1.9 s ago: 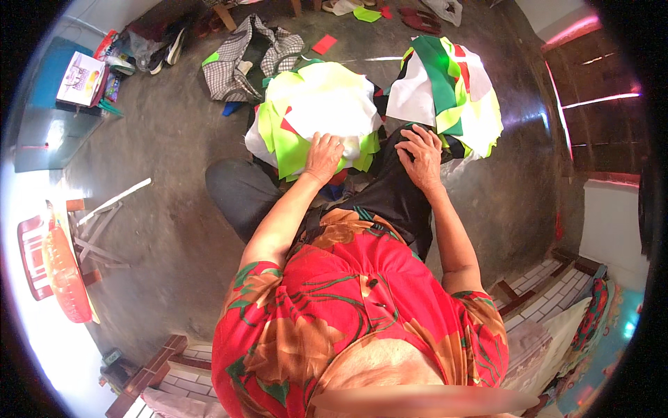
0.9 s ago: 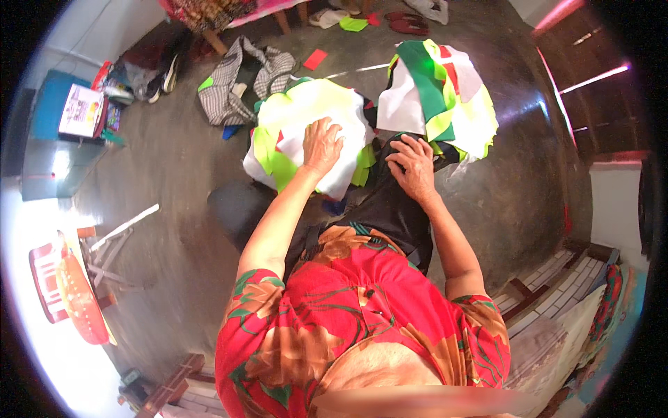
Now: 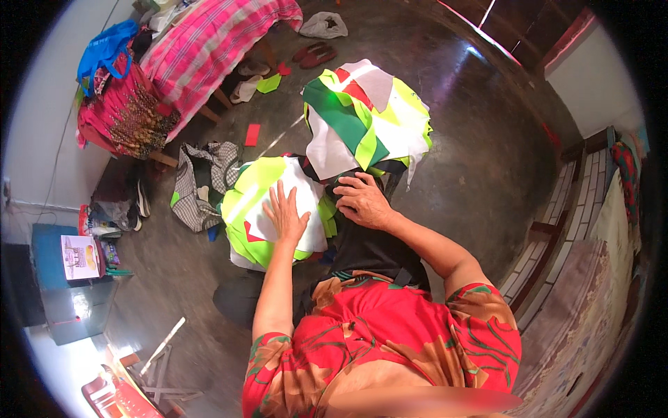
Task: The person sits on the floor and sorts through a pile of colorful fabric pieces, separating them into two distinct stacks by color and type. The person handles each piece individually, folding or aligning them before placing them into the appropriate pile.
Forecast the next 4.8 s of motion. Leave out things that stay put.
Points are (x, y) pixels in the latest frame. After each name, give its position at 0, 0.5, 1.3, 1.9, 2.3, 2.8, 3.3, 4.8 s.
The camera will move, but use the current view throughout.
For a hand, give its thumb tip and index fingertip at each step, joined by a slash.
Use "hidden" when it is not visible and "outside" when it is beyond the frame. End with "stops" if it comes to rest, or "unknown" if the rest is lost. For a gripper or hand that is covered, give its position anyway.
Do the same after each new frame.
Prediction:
pale pinkish-grey fabric piece: (373, 83) (373, 83) (380, 82) (366, 161) (334, 167) (316, 216) (254, 149) (265, 180)
right hand: (344, 210)/(344, 207) (356, 174)/(355, 169) (395, 87)/(395, 86) (349, 190)/(350, 186) (342, 209)/(339, 202) stops

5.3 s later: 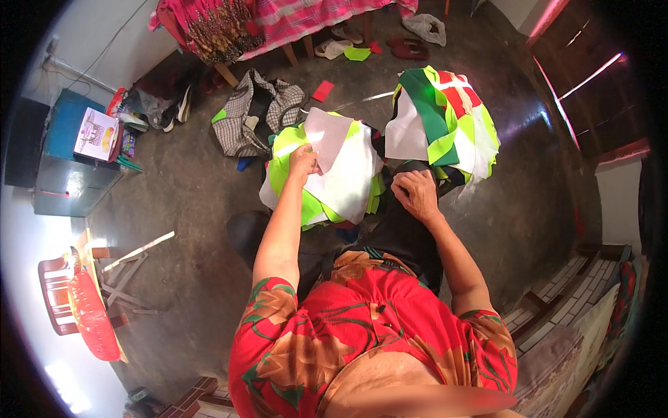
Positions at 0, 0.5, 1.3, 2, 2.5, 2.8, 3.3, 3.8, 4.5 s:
neon yellow-green fabric strip: (449, 117) (449, 117) (449, 117) (449, 117) (449, 117) (449, 116) (468, 97) (374, 200) (312, 186)
left hand: (318, 152)/(311, 147) (313, 138)/(309, 130) (323, 134)/(321, 119) outside/(367, 416) (316, 409)/(352, 408) (325, 400)/(363, 393) (361, 269)/(381, 246) (338, 207)/(377, 199) (269, 191)/(276, 186)
right hand: (395, 187)/(399, 185) (397, 187)/(400, 185) (394, 188)/(398, 187) (391, 188)/(395, 184) (440, 146)/(442, 137) (444, 135)/(448, 137) (498, 120)/(500, 122) (383, 201)/(383, 201) (378, 178)/(373, 178)

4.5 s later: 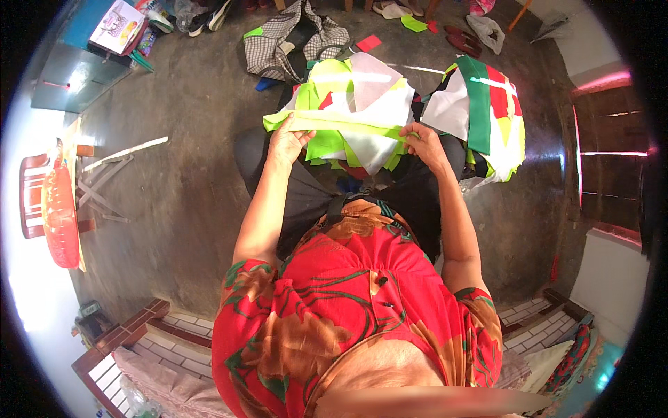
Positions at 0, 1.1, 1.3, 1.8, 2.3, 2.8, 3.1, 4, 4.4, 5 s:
dark green fabric strip: (479, 106) (479, 106) (479, 106) (479, 101) (381, 119) (335, 143) (347, 127) (345, 115) (347, 115) (341, 114)
left hand: (293, 112)/(300, 111) (310, 135)/(308, 122) (310, 135)/(308, 124) (312, 135)/(309, 124) (330, 139)/(339, 152) (284, 117)/(315, 108) (290, 112)/(312, 108) (305, 124)/(287, 113) (314, 135)/(316, 117) (313, 136)/(314, 117)
right hand: (408, 139)/(404, 137) (472, 118)/(484, 113) (477, 131)/(493, 133) (477, 126)/(487, 128) (390, 118)/(400, 103) (360, 161)/(359, 137) (383, 143)/(379, 123) (404, 121)/(400, 109) (385, 139)/(380, 119) (433, 113)/(437, 98)

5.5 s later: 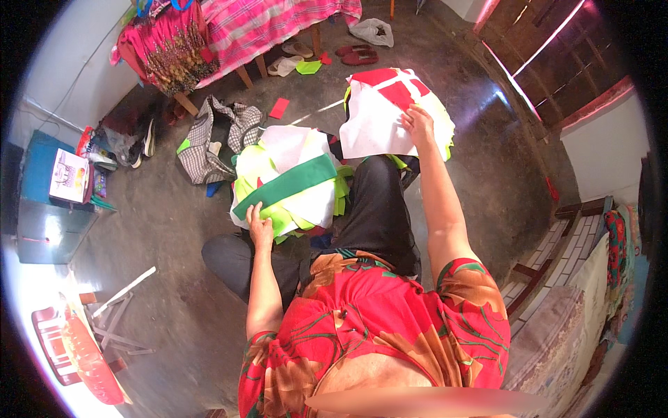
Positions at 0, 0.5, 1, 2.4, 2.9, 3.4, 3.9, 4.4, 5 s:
red and orange fabric pieces: (394, 88) (392, 86) (393, 83) (329, 172) (325, 179) (286, 188) (328, 187) (325, 198) (302, 165)
left hand: (268, 218)/(259, 202) (268, 219)/(260, 203) (270, 218)/(261, 202) (337, 198)/(325, 177) (308, 187)/(307, 180) (263, 163)/(262, 154) (330, 190)/(324, 177) (332, 191)/(330, 175) (285, 148)/(284, 139)
right hand: (408, 110)/(408, 105) (400, 112)/(406, 102) (421, 93)/(420, 90) (350, 189)/(347, 189) (365, 174)/(359, 172) (360, 170)/(348, 165) (352, 182)/(334, 176) (344, 184)/(340, 185) (342, 181)/(337, 183)

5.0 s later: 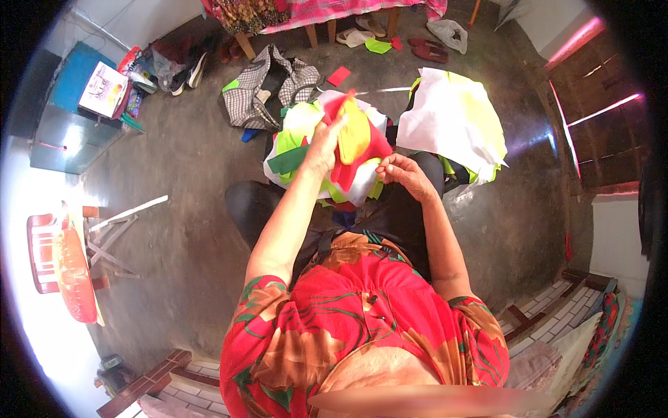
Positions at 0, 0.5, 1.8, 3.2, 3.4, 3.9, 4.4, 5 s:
red and orange fabric pieces: (355, 138) (320, 131) (316, 126) stops
long white fabric piece: hidden hidden (445, 139) (400, 205) (398, 207) (337, 178) (328, 149) (328, 162)
left hand: (344, 116)/(344, 107) (294, 138)/(285, 131) (321, 170)/(315, 146) (364, 207)/(374, 182) (356, 208)/(359, 198) (290, 176)/(286, 179) (279, 165)/(282, 164) (288, 187)/(289, 181)
right hand: (389, 166)/(383, 167) (389, 166)/(383, 167) (402, 166)/(397, 164) (361, 206)/(359, 202) (361, 208)/(358, 197) (402, 176)/(402, 165) (400, 141)/(393, 140) (385, 165)/(383, 164)

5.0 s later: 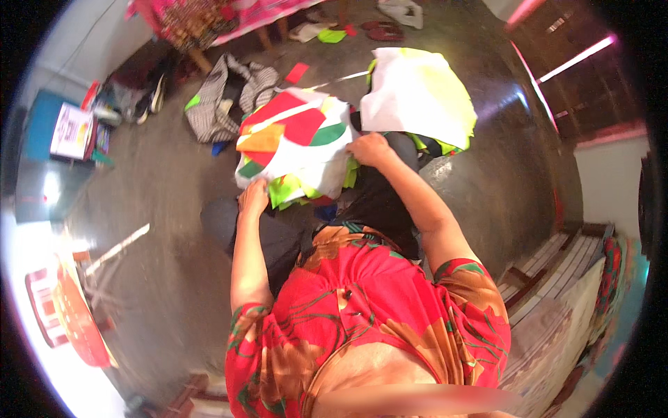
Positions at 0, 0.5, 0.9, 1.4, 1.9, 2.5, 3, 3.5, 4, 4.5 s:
white and neon fabric bunch: (411, 94) (411, 94) (411, 94) (410, 93) (415, 86) (370, 130) (340, 176) (313, 142) stops
left hand: (264, 191)/(264, 185) (264, 186)/(271, 169) (267, 187)/(273, 170) (271, 187)/(272, 173) (273, 187)/(274, 173) (293, 174)/(269, 149) (306, 187)/(310, 180) (279, 161)/(274, 155) (284, 147)/(280, 147) (281, 128)/(276, 124)
right hand: (357, 153)/(354, 151) (369, 138)/(366, 134) (416, 139)/(421, 115) (417, 131)/(414, 121) (435, 104)/(436, 100) (376, 90)/(372, 94) (339, 144)/(341, 154) (345, 131)/(343, 115) (385, 163)/(384, 148) (384, 162)/(383, 152)

